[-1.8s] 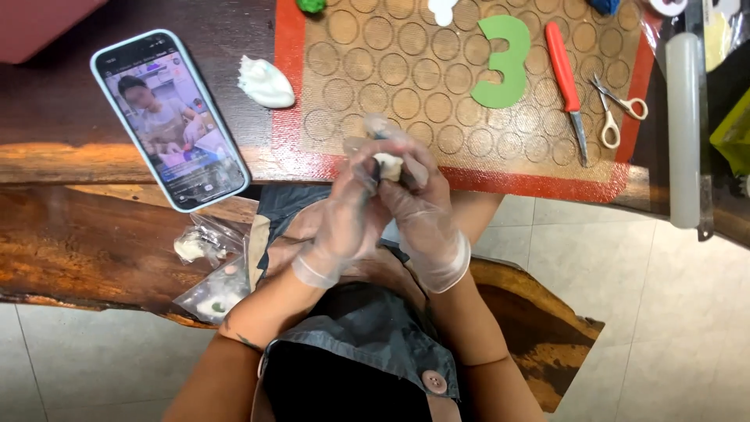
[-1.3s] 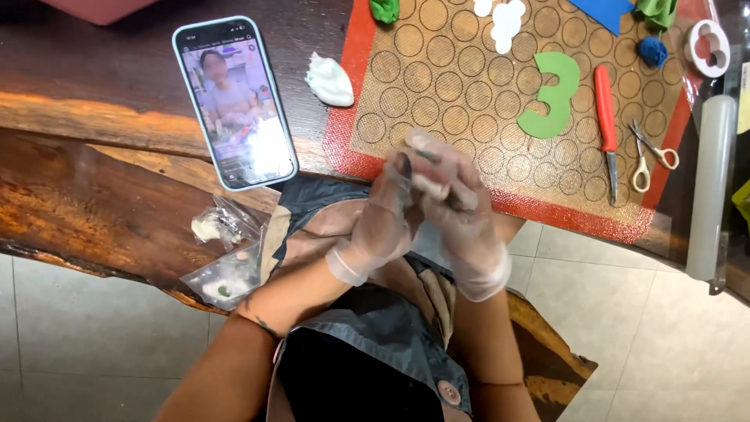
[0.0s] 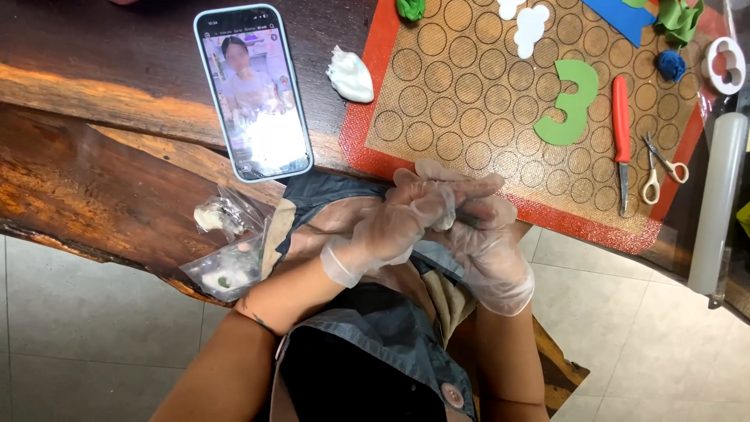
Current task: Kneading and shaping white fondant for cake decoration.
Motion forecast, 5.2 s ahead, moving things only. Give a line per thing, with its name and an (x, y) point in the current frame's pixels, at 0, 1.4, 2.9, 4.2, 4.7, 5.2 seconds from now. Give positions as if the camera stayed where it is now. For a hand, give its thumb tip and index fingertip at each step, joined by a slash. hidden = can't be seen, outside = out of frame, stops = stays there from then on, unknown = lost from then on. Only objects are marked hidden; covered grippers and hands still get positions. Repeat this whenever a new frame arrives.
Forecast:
small kneaded lump of white fondant: (445, 219) (447, 201) (447, 198) (473, 228) (497, 237) (491, 240)
left hand: (450, 198)/(445, 223) (461, 219)/(465, 143) (449, 241)/(458, 171) (446, 194)/(458, 129) (480, 220)/(502, 197) (481, 222)/(495, 195)
right hand: (437, 222)/(438, 197) (436, 225)/(459, 177) (466, 197)/(458, 183) (467, 216)/(469, 200) (480, 222)/(481, 230) (476, 230)/(475, 239)

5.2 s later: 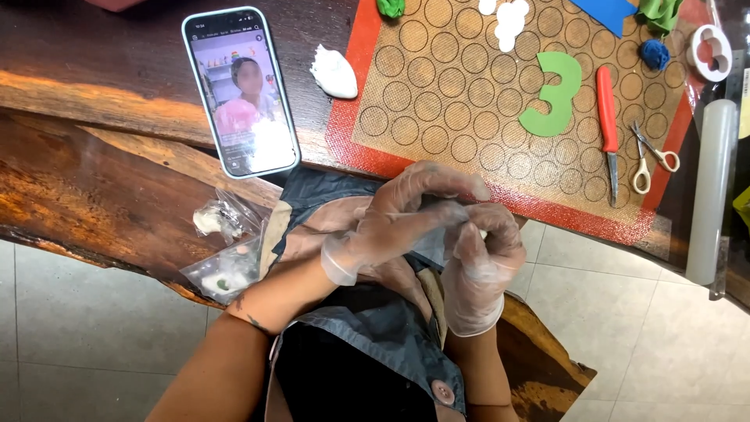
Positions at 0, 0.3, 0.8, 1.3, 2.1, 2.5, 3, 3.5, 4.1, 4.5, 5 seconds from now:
small kneaded lump of white fondant: (480, 233) (457, 233) (464, 240) (471, 248) (480, 223) (460, 226) (444, 203) (455, 202) (449, 202) (470, 189) (461, 187)
left hand: (468, 215)/(482, 187) (464, 226)/(483, 178) (462, 210)/(487, 183) (470, 226)/(490, 188) (453, 231)/(476, 194) (449, 230)/(463, 205) (439, 209)/(451, 182) (453, 222)/(455, 176) (449, 206)/(450, 192) (453, 223)/(460, 179) (427, 205)/(440, 176)
right hand: (466, 224)/(466, 233) (431, 233)/(445, 229) (442, 224)/(455, 226) (452, 238)/(444, 231) (505, 211)/(499, 184) (478, 224)/(449, 187) (418, 233)/(454, 169) (439, 237)/(477, 161) (438, 197)/(454, 179) (453, 211)/(483, 157) (451, 183)/(453, 174)

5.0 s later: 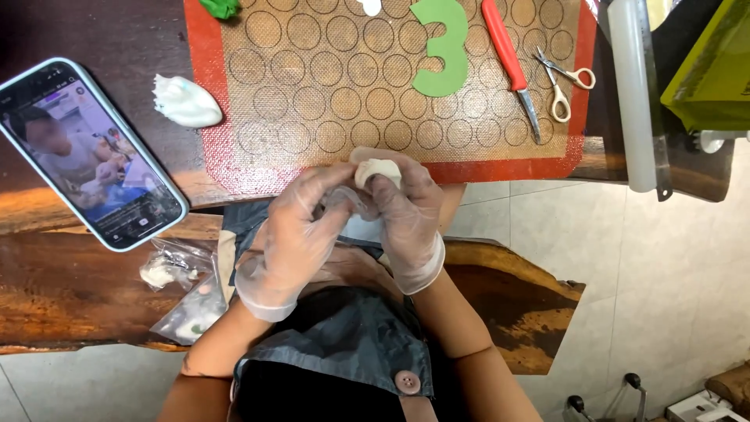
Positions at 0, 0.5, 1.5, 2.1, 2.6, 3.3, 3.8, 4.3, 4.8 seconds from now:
small kneaded lump of white fondant: (377, 172) (355, 187) hidden hidden (374, 141) hidden hidden hidden (357, 124)
left hand: (350, 200)/(352, 167) (344, 188)/(336, 155) (363, 212)/(346, 146) (326, 179)/(316, 117) (342, 205)/(341, 162) (378, 224)/(377, 199) (369, 240)/(362, 185) (341, 243)/(332, 232) (370, 207)/(367, 191)
right hand: (363, 172)/(366, 160) (381, 176)/(350, 147) (346, 111)/(339, 113) (314, 67)/(354, 111) (342, 30)/(342, 80) (346, 91)/(359, 96) (325, 87)/(334, 84) (310, 72)/(312, 58) (309, 31)/(320, 43)

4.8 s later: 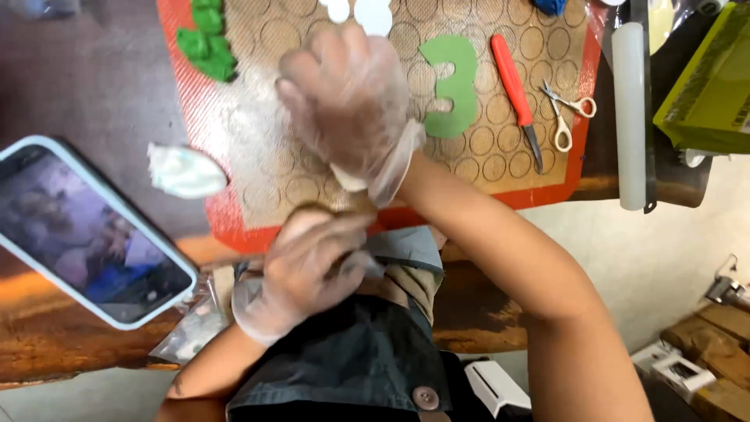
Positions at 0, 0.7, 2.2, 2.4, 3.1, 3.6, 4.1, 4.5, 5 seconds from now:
small kneaded lump of white fondant: (349, 177) (368, 175) hidden hidden (420, 274) (381, 263) (386, 267) (395, 266) (395, 256)
left hand: (366, 254)/(362, 240) (400, 252)/(374, 242) (391, 312)/(376, 313) (393, 326)/(377, 322) (388, 302)/(374, 271) (374, 265)/(372, 245) (385, 290)/(377, 248) (395, 272)/(398, 242) (390, 261)/(383, 245)
right hand: (279, 75)/(289, 78) (344, 122)/(359, 137) (300, 156)/(302, 84) (311, 110)/(323, 78) (457, 225)/(419, 267) (403, 285)/(397, 257) (391, 296)/(392, 249) (401, 277)/(400, 253) (407, 276)/(402, 248)

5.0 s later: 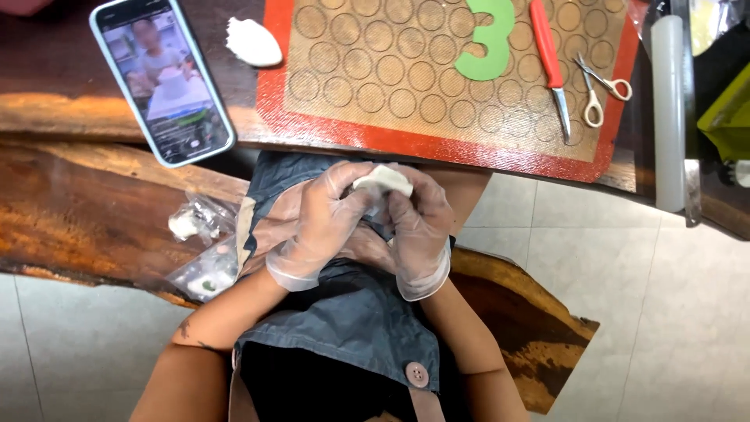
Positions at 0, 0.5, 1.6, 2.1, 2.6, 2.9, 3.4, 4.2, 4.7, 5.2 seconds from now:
small kneaded lump of white fondant: (383, 181) (379, 171) (382, 179) (386, 177) (401, 173) (407, 171) (434, 180) (422, 168) (406, 157) (417, 175)
left hand: (381, 192)/(378, 173) (359, 168)/(373, 164) (300, 138)/(358, 160) (299, 143)/(357, 159) (311, 154)/(351, 165) (314, 161)/(352, 174) (321, 161)/(358, 178) (326, 165)/(361, 181) (329, 165)/(365, 184) (335, 176)/(361, 192)
right hand: (385, 191)/(390, 173) (390, 180)/(394, 145) (396, 175)/(389, 160) (399, 175)/(394, 156) (393, 180)/(400, 136) (399, 176)/(394, 143) (491, 156)/(423, 166) (409, 162)/(410, 143) (410, 159)/(411, 130) (439, 174)/(421, 146)

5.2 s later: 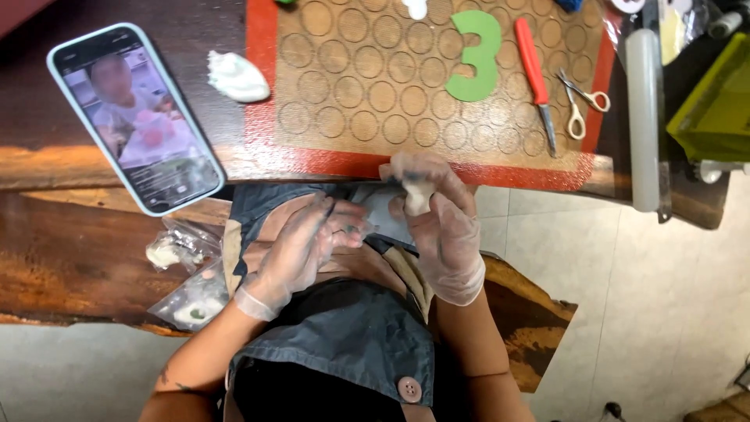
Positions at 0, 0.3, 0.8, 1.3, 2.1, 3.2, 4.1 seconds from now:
small kneaded lump of white fondant: (417, 197) (422, 186) (430, 169) (462, 163) (430, 172) (431, 174) (383, 149)
left hand: (329, 197)/(355, 209) (335, 201)/(361, 213) (337, 203)/(357, 215) (338, 205)/(356, 216) (339, 204)/(358, 212) (335, 204)/(350, 217) (349, 166)/(354, 147)
right hand: (439, 195)/(419, 167) (503, 189)/(463, 238) (411, 190)/(436, 133) (511, 158)/(457, 154) (452, 138)/(427, 106) (492, 131)/(438, 175) (380, 145)/(385, 125)

